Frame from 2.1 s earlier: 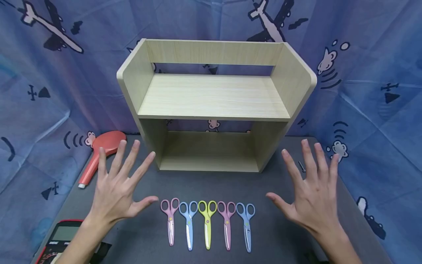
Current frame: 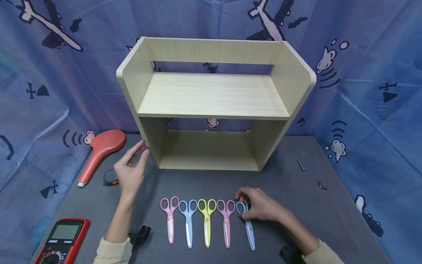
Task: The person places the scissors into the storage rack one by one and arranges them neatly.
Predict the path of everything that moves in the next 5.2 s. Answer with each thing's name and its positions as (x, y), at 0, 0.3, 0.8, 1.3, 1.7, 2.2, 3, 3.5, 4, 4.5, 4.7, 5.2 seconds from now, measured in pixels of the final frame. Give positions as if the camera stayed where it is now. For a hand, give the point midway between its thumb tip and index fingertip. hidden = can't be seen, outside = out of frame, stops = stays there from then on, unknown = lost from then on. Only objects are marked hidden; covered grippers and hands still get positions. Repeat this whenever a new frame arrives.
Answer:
blue craft scissors: (248, 221) (251, 221) (258, 223) (264, 228) (257, 226) (250, 217) (230, 191) (216, 149) (197, 104) (183, 90) (177, 89) (169, 93)
right hand: (244, 207) (248, 208) (254, 211) (263, 217) (265, 215) (264, 212) (249, 193) (234, 156) (208, 113) (187, 98) (181, 97) (172, 102)

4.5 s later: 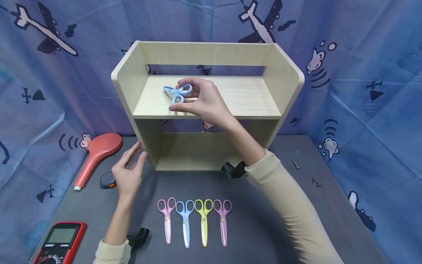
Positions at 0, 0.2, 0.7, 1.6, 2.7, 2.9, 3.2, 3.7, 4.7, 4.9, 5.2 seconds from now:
blue craft scissors: (176, 92) (171, 91) (163, 95) (152, 97) stops
right hand: (181, 100) (175, 98) (167, 103) (160, 105) (189, 114) (204, 138) (214, 166) (220, 199) (223, 205) (224, 205) (227, 206)

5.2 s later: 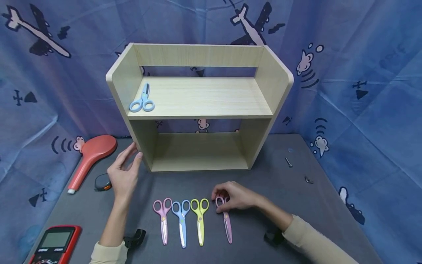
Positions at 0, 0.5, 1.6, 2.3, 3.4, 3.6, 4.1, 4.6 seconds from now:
pink craft scissors: (226, 216) (234, 219) (239, 236) (227, 215) (193, 110) (186, 99) (173, 91) (171, 94)
right hand: (222, 204) (234, 211) (250, 227) (242, 210) (210, 120) (198, 108) (179, 98) (173, 103)

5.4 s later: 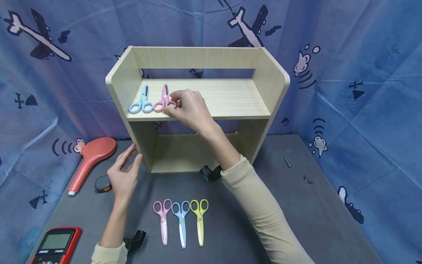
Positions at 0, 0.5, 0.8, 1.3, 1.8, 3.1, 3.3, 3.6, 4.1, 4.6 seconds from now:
yellow craft scissors: (200, 219) (200, 219) (200, 219) (200, 219) (200, 219) (200, 219) (202, 219) (204, 219) (208, 215) (213, 219)
right hand: (175, 110) (174, 111) (174, 111) (178, 106) (194, 129) (203, 208) (205, 209) (208, 209) (213, 211) (224, 218)

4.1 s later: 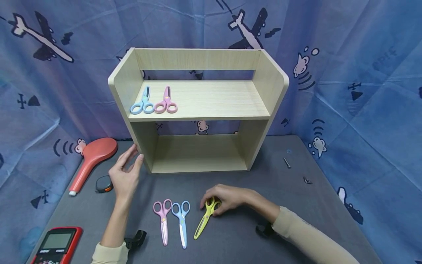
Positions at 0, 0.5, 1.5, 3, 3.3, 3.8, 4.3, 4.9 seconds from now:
yellow craft scissors: (208, 215) (213, 218) (211, 202) (192, 96) (190, 96) (188, 98) stops
right hand: (213, 211) (224, 218) (228, 203) (198, 104) (194, 103) (196, 110) (195, 108) (198, 104)

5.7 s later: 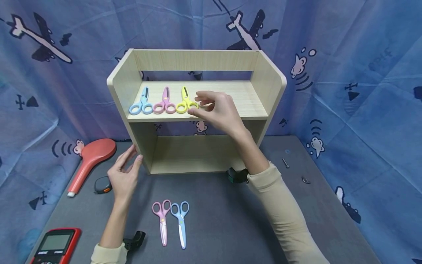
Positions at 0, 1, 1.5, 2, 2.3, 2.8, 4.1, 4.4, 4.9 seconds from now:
blue craft scissors: (181, 221) (181, 221) (181, 221) (181, 222) (183, 222) (192, 226) (205, 226) (203, 224) (199, 209)
right hand: (199, 104) (188, 191) (188, 210) (188, 208) (190, 208) (199, 214) (216, 222) (216, 220) (215, 212)

